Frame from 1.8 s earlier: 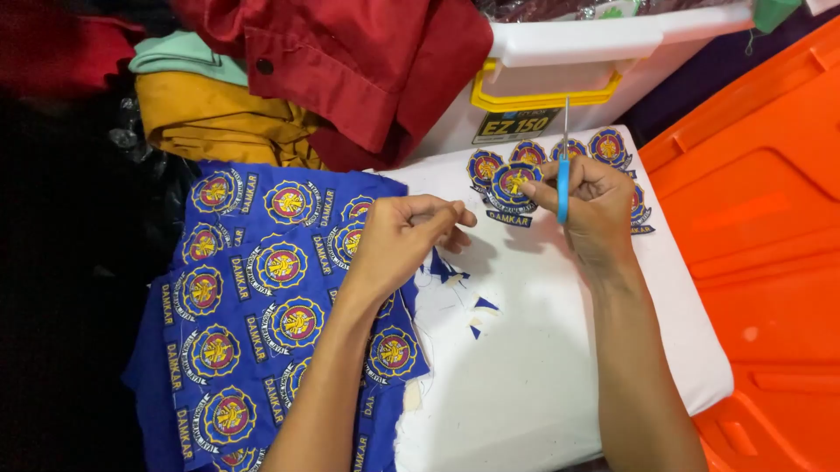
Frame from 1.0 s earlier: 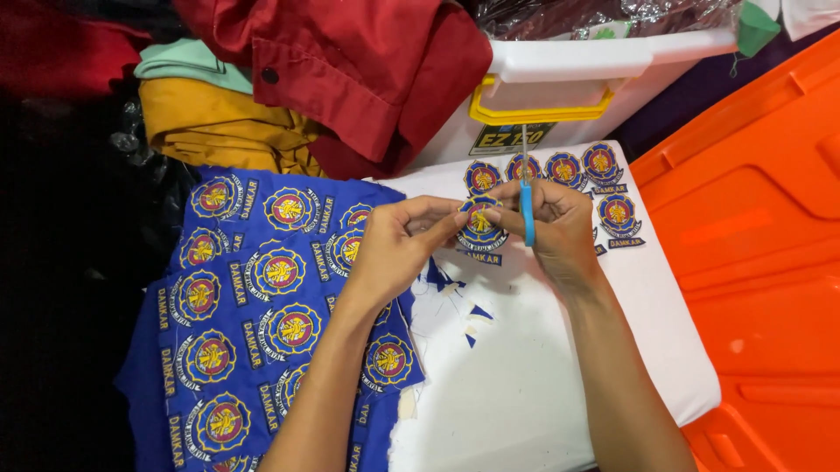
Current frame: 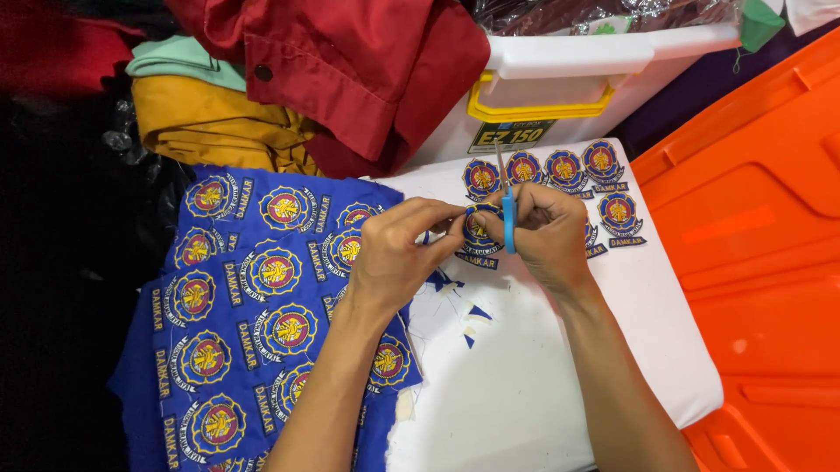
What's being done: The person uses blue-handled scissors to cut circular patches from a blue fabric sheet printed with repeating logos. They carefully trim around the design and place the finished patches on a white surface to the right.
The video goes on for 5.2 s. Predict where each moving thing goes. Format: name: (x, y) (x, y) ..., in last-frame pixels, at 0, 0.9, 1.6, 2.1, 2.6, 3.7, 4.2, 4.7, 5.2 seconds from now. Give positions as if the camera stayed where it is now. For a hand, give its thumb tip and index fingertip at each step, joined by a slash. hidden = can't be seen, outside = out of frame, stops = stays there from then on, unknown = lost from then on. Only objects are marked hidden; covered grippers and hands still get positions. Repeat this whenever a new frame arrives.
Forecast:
blue-handled scissors: (508, 203) (510, 202) (499, 205) (507, 203) (487, 245) (518, 205) (505, 200) (513, 223) (484, 240)
embroidered DAMKAR patch: (482, 235) (482, 233) (479, 233) (471, 228) (459, 219) (463, 223) (476, 228) (472, 226) (463, 213)
left hand: (467, 218)/(465, 213) (453, 208)/(455, 203) (460, 221)/(459, 215) (447, 212)/(450, 211) (434, 201)/(438, 200) (440, 204)/(443, 204) (453, 210)/(453, 204) (450, 210)/(450, 202) (437, 200)/(440, 192)
right hand: (477, 220)/(511, 231) (480, 216)/(517, 232) (472, 219)/(509, 233) (474, 229)/(512, 241) (468, 278)/(504, 291) (479, 233)/(508, 247) (473, 222)/(511, 238) (489, 253)/(515, 273) (470, 266)/(501, 291)

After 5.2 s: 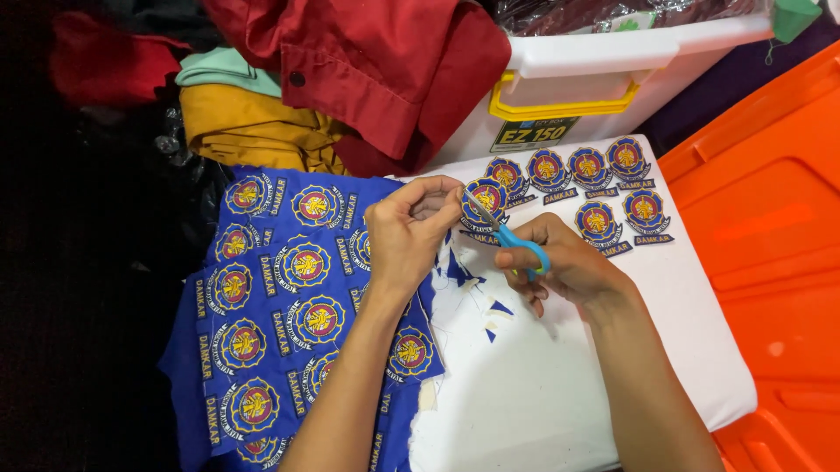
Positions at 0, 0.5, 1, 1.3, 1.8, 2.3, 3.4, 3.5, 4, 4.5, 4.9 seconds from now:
blue-handled scissors: (504, 235) (500, 228) (495, 228) (493, 230) (495, 229) (488, 228) (535, 193) (530, 197) (530, 197) (524, 208) (519, 215)
embroidered DAMKAR patch: (483, 208) (477, 203) (474, 201) (472, 202) (464, 243) (460, 247) (485, 236) (482, 237) (486, 240) (465, 213) (454, 208)
left hand: (458, 195)/(461, 188) (454, 191)/(454, 183) (451, 190)/(451, 181) (451, 192)/(449, 182) (470, 207)/(468, 202) (453, 210)/(451, 201) (480, 220)/(481, 199) (481, 217)/(479, 205) (485, 221)/(489, 211) (468, 206)/(463, 181) (462, 203)/(452, 178)
right hand: (491, 259)/(521, 284) (504, 236)/(519, 279) (491, 240)/(506, 278) (483, 246)/(506, 279) (474, 262)/(507, 257) (500, 254)/(511, 252) (494, 211)/(533, 225) (490, 217)/(531, 230) (488, 215)/(532, 229) (498, 226)/(536, 230) (508, 234)/(547, 230)

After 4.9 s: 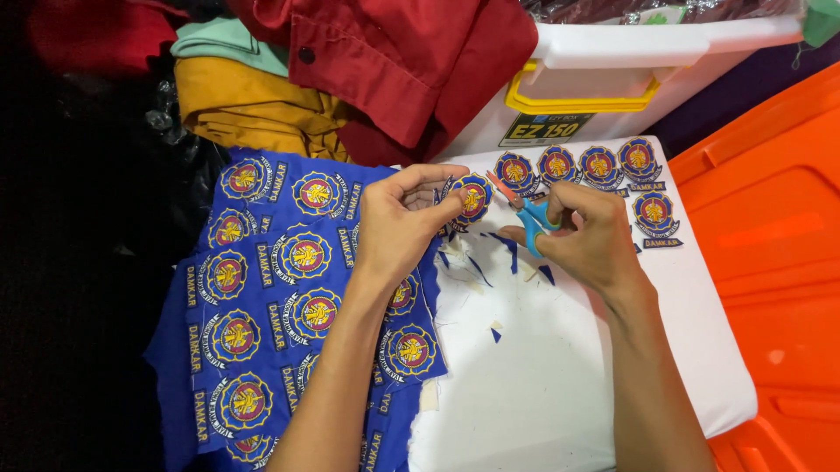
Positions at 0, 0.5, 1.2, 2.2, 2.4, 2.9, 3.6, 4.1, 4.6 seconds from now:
blue-handled scissors: (528, 212) (520, 213) (518, 216) (516, 217) (517, 214) (539, 198) (537, 198) (537, 198) (521, 212)
embroidered DAMKAR patch: (463, 202) (459, 203) (457, 204) (457, 205) (457, 203) (486, 225) (489, 227) (482, 209) (468, 205)
left hand: (472, 197)/(462, 171) (462, 197)/(456, 173) (466, 195)/(464, 171) (462, 194)/(461, 172) (459, 199)/(459, 176) (489, 217)/(489, 193) (489, 208)/(500, 195) (484, 201)/(476, 170) (473, 196)/(465, 169)
right hand: (515, 232)/(557, 230) (516, 226)/(558, 227) (527, 230)/(558, 231) (508, 231)/(552, 232) (513, 226)/(557, 228) (497, 214)/(537, 225) (500, 213)/(542, 225) (498, 210)/(537, 222) (536, 232)/(556, 223)

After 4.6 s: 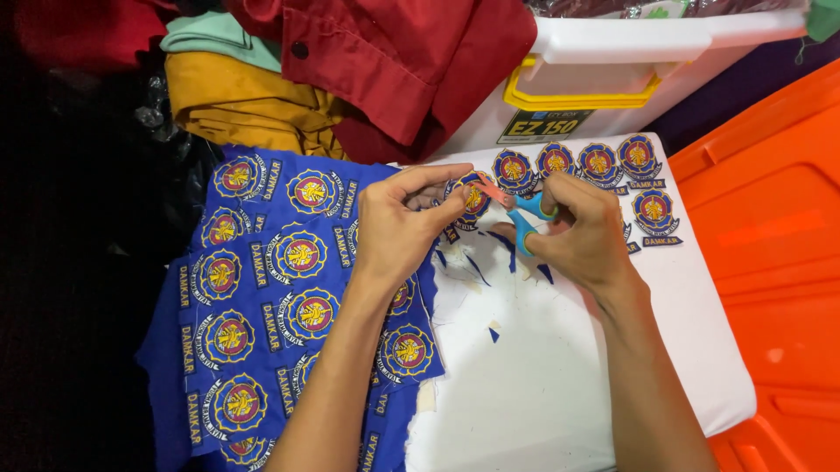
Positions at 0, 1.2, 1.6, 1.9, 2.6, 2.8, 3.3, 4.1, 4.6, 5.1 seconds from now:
blue-handled scissors: (518, 210) (536, 199) (546, 181) (547, 181) (552, 187) (540, 218) (521, 222) (521, 225) (520, 223) (529, 218)
embroidered DAMKAR patch: (465, 203) (462, 210) (473, 218) (478, 217) (481, 221) (468, 212) (462, 204) stops
left hand: (470, 194)/(461, 166) (472, 203)/(466, 174) (488, 212)/(484, 185) (501, 216)/(500, 195) (499, 220)/(502, 199) (489, 210)/(490, 193) (479, 202)/(481, 187) (475, 203)/(474, 191) (475, 199)/(473, 183) (473, 195)/(471, 175)
right hand: (534, 230)/(554, 221) (507, 215)/(535, 218) (501, 206)/(524, 203) (505, 209)/(532, 205) (505, 215)/(542, 214) (499, 246)/(537, 242) (500, 250)/(550, 239) (503, 247)/(556, 237) stops

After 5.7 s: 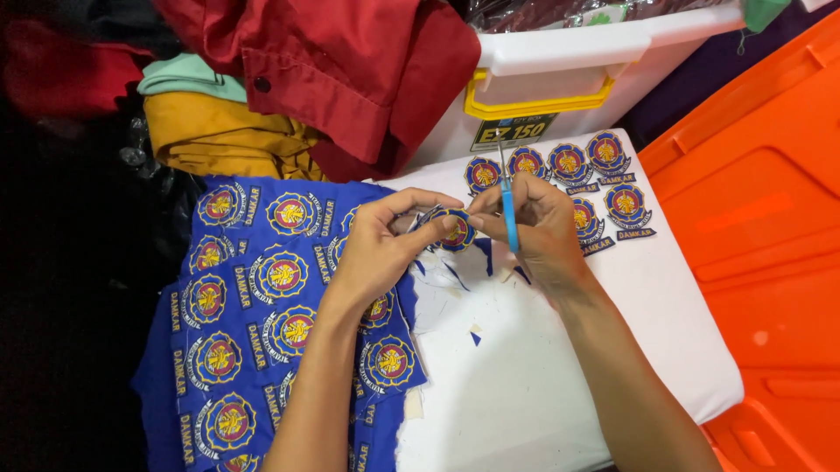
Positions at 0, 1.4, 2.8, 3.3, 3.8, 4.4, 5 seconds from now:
blue-handled scissors: (507, 199) (505, 204) (496, 206) (494, 209) (510, 198) (496, 209) (541, 178)
left hand: (461, 224)/(459, 202) (459, 241)/(455, 204) (435, 196)/(425, 182) (453, 219)/(452, 208) (457, 221)/(454, 203) (413, 186)/(433, 196) (442, 207)/(437, 195)
right hand: (466, 222)/(500, 223) (466, 225)/(505, 225) (462, 229)/(502, 225) (461, 228)/(499, 225) (464, 220)/(501, 222) (460, 234)/(500, 228) (495, 203)/(509, 201)

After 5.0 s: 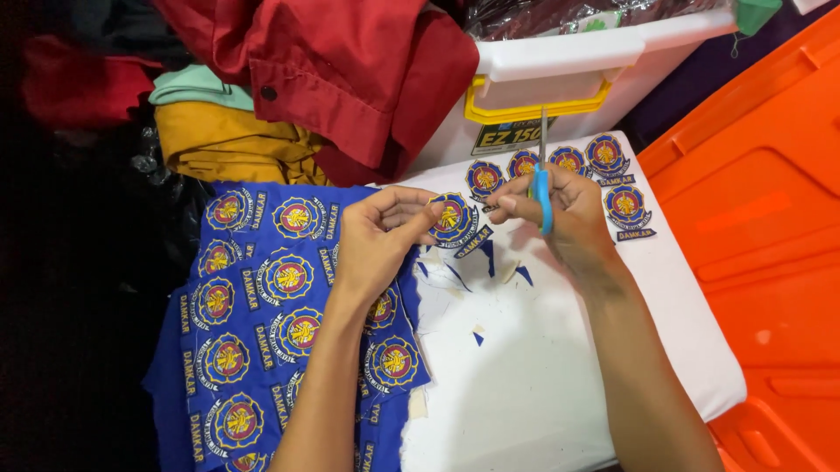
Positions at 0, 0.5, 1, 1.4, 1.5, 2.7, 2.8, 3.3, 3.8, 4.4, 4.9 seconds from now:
blue-handled scissors: (541, 180) (507, 205) (484, 246) (483, 242) (482, 242) (477, 234) (478, 233) (475, 237) stops
embroidered DAMKAR patch: (455, 223) (453, 229) (442, 209) (440, 210) (440, 210) (439, 206) (438, 206) (436, 204) (437, 202) (435, 193) (434, 192)
left hand: (445, 209)/(439, 198) (451, 222)/(451, 209) (443, 203)/(436, 190) (444, 200)/(439, 185) (443, 201)/(439, 186) (429, 193)/(432, 186) (428, 192)/(432, 185) (429, 191)/(433, 183) (430, 190)/(432, 182) (429, 194)/(427, 183) (423, 195)/(424, 181)
right hand: (496, 204)/(510, 203) (467, 228)/(503, 228) (473, 289)/(499, 287) (481, 277)/(494, 286) (481, 277)/(493, 287) (493, 259)/(479, 285) (494, 257)/(480, 283) (491, 266)/(481, 288) (493, 260)/(481, 287) (478, 270)/(481, 285) (462, 275)/(479, 278)

